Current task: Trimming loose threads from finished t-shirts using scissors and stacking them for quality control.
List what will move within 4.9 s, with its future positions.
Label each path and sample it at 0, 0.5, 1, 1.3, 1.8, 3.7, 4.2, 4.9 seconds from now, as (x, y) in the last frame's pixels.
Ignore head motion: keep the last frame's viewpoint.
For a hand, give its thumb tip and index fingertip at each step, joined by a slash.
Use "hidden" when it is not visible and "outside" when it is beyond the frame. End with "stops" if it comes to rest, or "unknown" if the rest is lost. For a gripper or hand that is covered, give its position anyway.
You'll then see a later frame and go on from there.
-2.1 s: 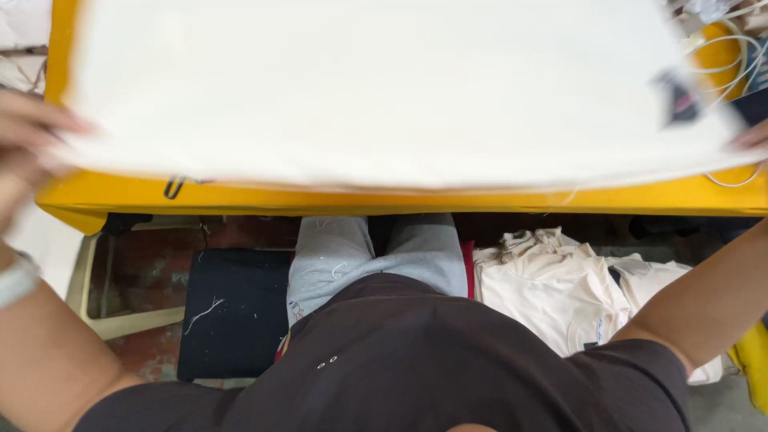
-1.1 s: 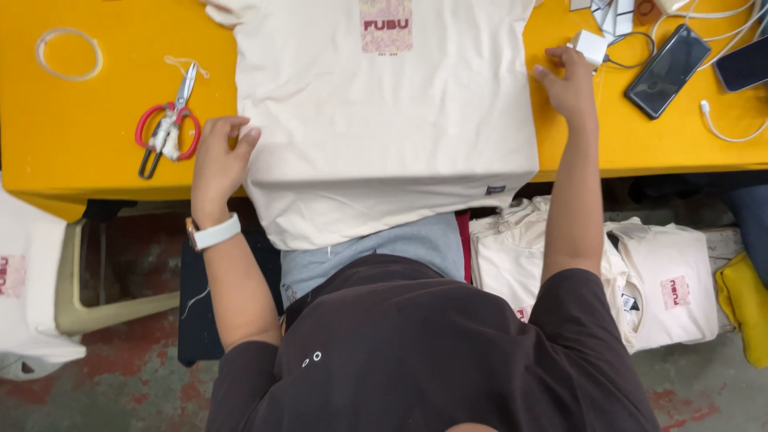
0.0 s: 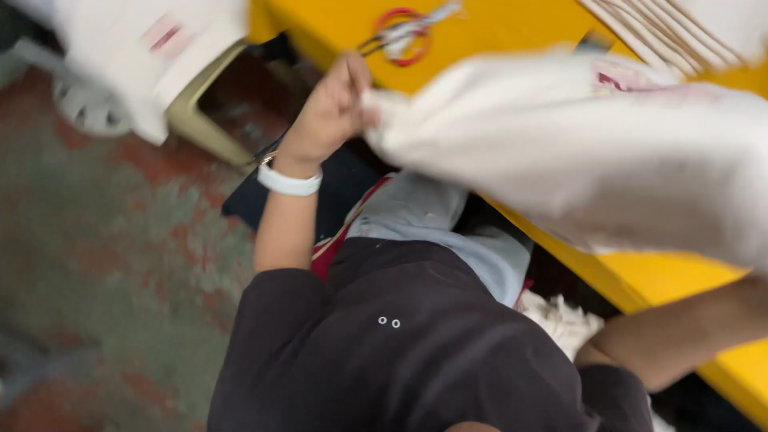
cream t-shirt with large FUBU print: (588, 150) (212, 210) (101, 37) (171, 78) stops
cream t-shirt with large FUBU print: hidden hidden hidden hidden hidden (692, 122) (591, 166) (586, 159)
left hand: (368, 102)/(348, 92) outside outside (154, 163)/(139, 160) (399, 244)/(414, 246) outside (544, 54)/(543, 54) (557, 45)/(557, 52)
right hand: (755, 187)/(737, 180) (327, 34)/(326, 31) outside (306, 101)/(299, 91) (465, 242)/(463, 242) outside (606, 139)/(622, 126) (573, 109)/(639, 80)

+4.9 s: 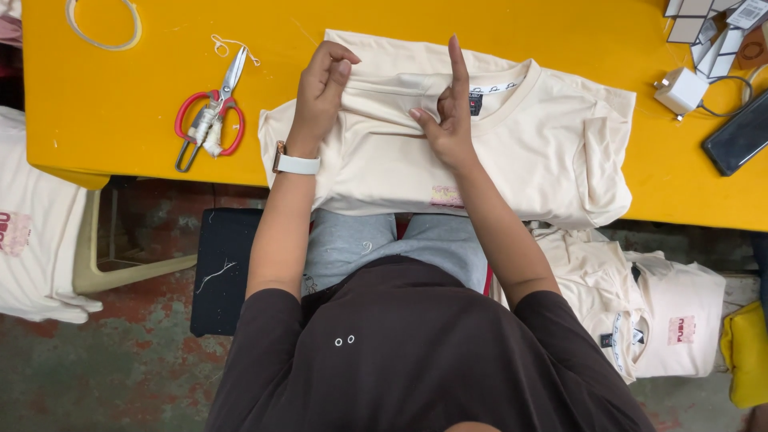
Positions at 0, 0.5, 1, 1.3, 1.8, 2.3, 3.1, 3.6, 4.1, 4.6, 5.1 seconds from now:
cream t-shirt with large FUBU print: (454, 144) (452, 143) (454, 144) (456, 156) (460, 151) (454, 147) (457, 155) (451, 150) (472, 151) (497, 122) (464, 108)
left hand: (348, 62)/(358, 63) (330, 54)/(341, 54) (365, 76)/(363, 65) (338, 136)/(356, 131) (425, 177)/(406, 147) (382, 120)/(382, 102) (369, 125)/(377, 109) (408, 148)/(410, 132) (426, 129)/(425, 119) outside (584, 134)/(592, 80)
right hand: (411, 105)/(457, 45) (413, 102)/(461, 44) (562, 101)/(568, 76) (585, 173)/(568, 167) (525, 188)/(547, 179) (549, 159)/(550, 150) (555, 163)/(556, 157) (648, 132)/(646, 131) outside (737, 143)/(733, 153) (697, 74)/(718, 58)

